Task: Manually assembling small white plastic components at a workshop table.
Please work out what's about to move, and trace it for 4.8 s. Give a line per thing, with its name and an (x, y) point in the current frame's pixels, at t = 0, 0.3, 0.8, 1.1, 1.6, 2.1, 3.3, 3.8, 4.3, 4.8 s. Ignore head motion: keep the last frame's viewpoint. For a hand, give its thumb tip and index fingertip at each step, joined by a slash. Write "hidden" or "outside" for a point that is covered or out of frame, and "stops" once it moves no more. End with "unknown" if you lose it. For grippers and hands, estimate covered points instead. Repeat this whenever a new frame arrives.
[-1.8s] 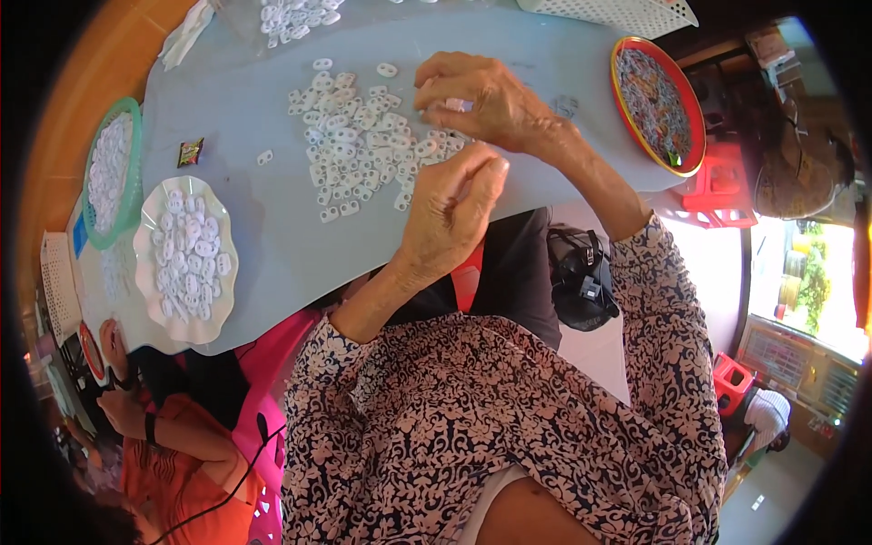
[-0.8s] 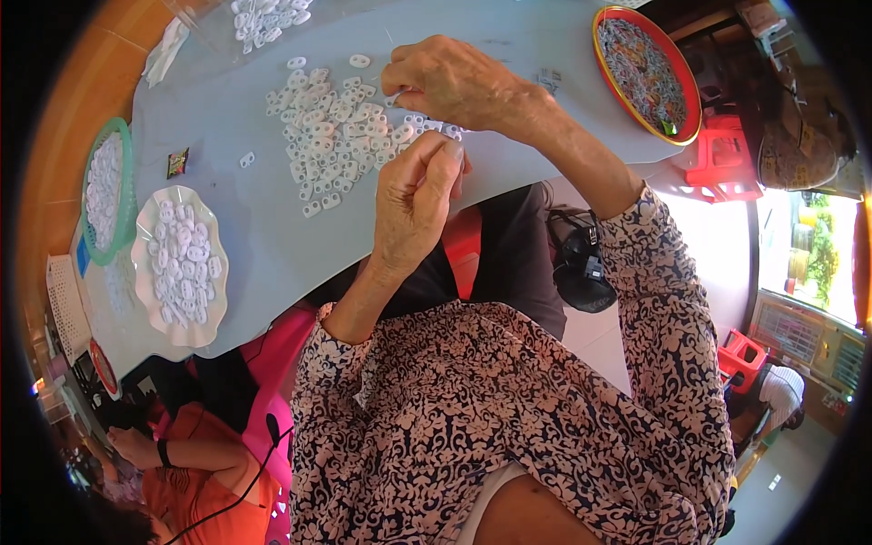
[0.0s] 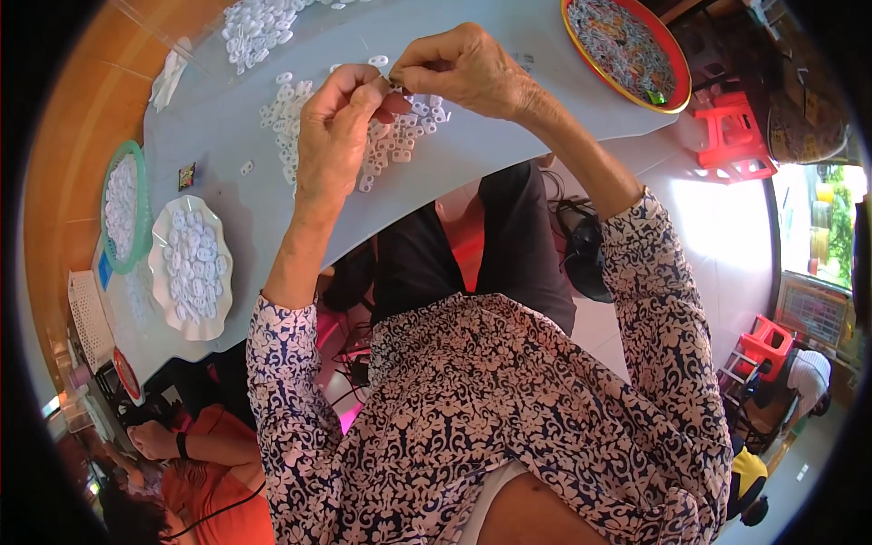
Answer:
white plastic piece with holes: (395, 84) (412, 74) (429, 75) (434, 80) (427, 68) (437, 78) (361, 55) (384, 81) (395, 101) (383, 121)
left hand: (376, 82)/(391, 81) (403, 76)/(417, 75) (408, 65)/(431, 91) (415, 71)/(435, 93) (419, 77)/(440, 78) (428, 80)/(440, 93) (352, 56)/(366, 59) (372, 77)/(386, 85) (384, 95)/(396, 109) (374, 119)/(390, 127)
right hand: (403, 78)/(398, 77) (424, 75)/(420, 67) (445, 76)/(440, 67) (447, 80)/(442, 66) (439, 74)/(439, 66) (447, 69)/(442, 77) (463, 62)/(457, 55) (505, 58)/(500, 52) (487, 56)/(484, 56) (484, 75)/(486, 71)

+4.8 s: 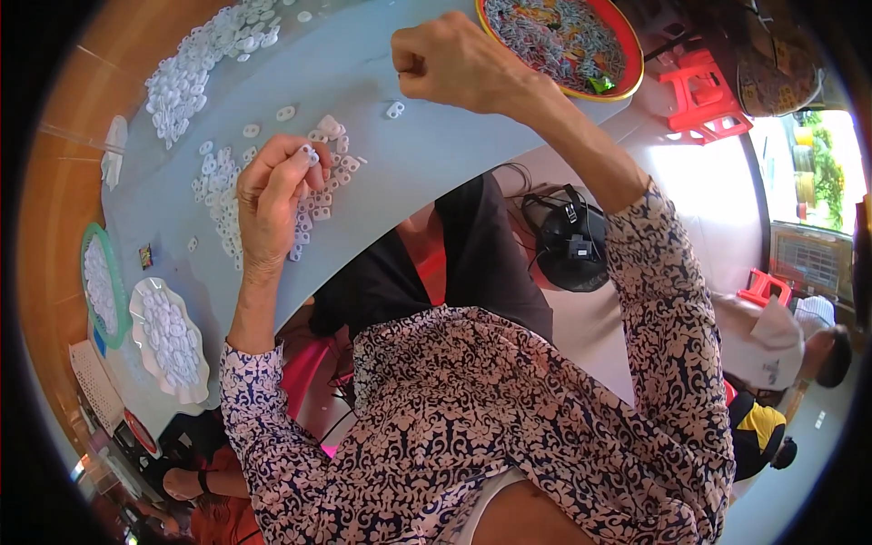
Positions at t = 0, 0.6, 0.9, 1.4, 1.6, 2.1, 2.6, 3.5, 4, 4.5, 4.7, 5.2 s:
white plastic piece with holes: (309, 154) (368, 114) (380, 100) (378, 99) (384, 100) (387, 99) (385, 97) (385, 93) (389, 89) (381, 81) (385, 85) hidden
white oval plastic cap: (286, 113) (286, 113) (286, 113) (286, 113) (286, 113) (286, 113) (286, 113) (286, 113) (286, 113) (286, 113) (286, 113) (299, 91)
left hand: (299, 154)/(319, 157) (358, 114)/(371, 126) (375, 98)/(386, 111) (371, 98)/(384, 113) (376, 97)/(385, 112) (386, 96)/(396, 106) (380, 100)/(393, 107) (381, 99)/(396, 100) (387, 94)/(403, 96) (373, 89)/(395, 89) (366, 89)/(385, 92) (289, 98)/(290, 90)
right hand: (412, 73)/(413, 68) (393, 108)/(380, 95) (398, 89)/(386, 66) (393, 87)/(385, 64) (393, 89)/(385, 62) (391, 82)/(393, 91) (397, 78)/(395, 86) (398, 70)/(393, 84) (396, 72)/(394, 82) (395, 75)/(389, 77) (395, 77)/(391, 77) (392, 82)/(386, 83)

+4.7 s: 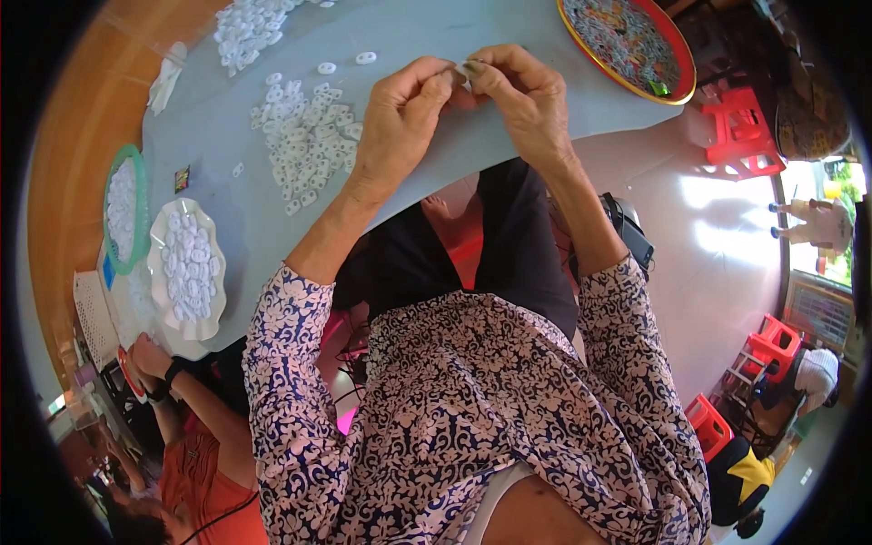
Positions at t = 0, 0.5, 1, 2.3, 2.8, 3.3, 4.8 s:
white oval plastic cap: (365, 57) (369, 58) (428, 25) (448, 70) (444, 58) (459, 65) (460, 64)
left hand: (442, 73)/(457, 79) (357, 62)/(360, 54) (386, 32)/(389, 30) (439, 63)/(449, 57) (439, 49)/(448, 41) (455, 58)/(456, 52) (455, 62)/(450, 84)

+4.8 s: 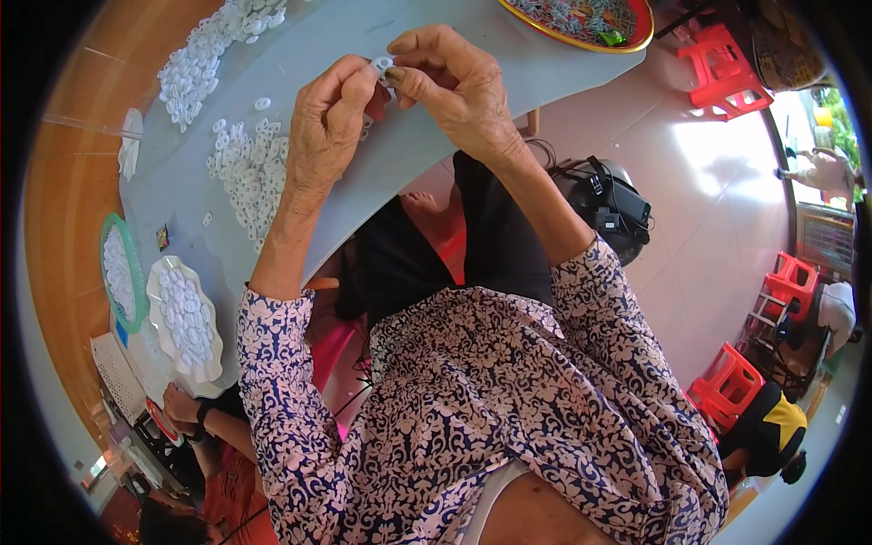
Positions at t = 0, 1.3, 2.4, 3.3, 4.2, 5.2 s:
white plastic piece with holes: (386, 79) (385, 75) (401, 93) (401, 94) (402, 87) (396, 83)
white oval plastic cap: (381, 64) (383, 71) (400, 90) (399, 93) (402, 86) (396, 81)
left hand: (371, 65)/(379, 86) (371, 63)/(376, 89) (382, 78)/(387, 106) (380, 90)/(385, 103) (379, 76)/(386, 100) (379, 72)/(392, 100)
right hand: (397, 74)/(396, 55) (382, 96)/(379, 63) (385, 111)/(406, 90) (389, 109)/(398, 92) (392, 101)/(399, 79) (406, 90)/(397, 72)

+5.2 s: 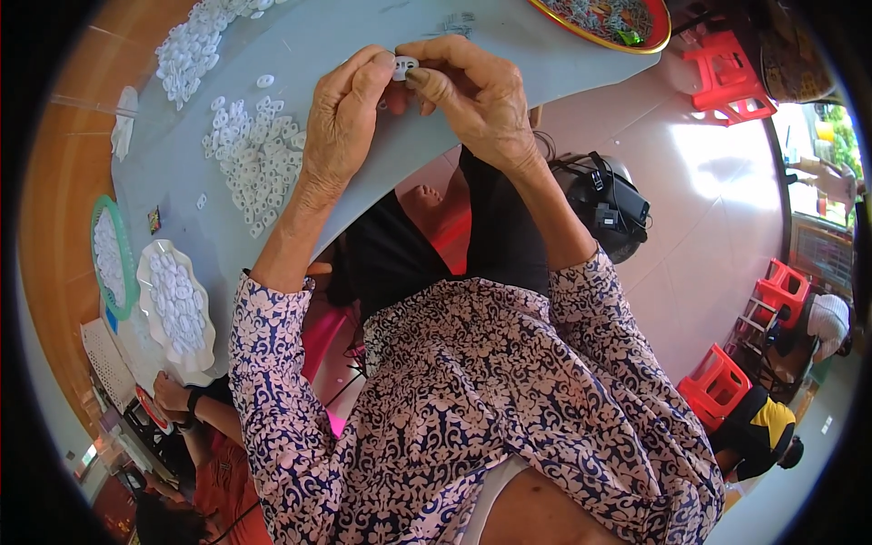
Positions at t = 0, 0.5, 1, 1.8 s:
right hand: (413, 76)/(406, 57) (416, 67)/(407, 52) (421, 65)/(412, 56) (403, 92)/(410, 65)

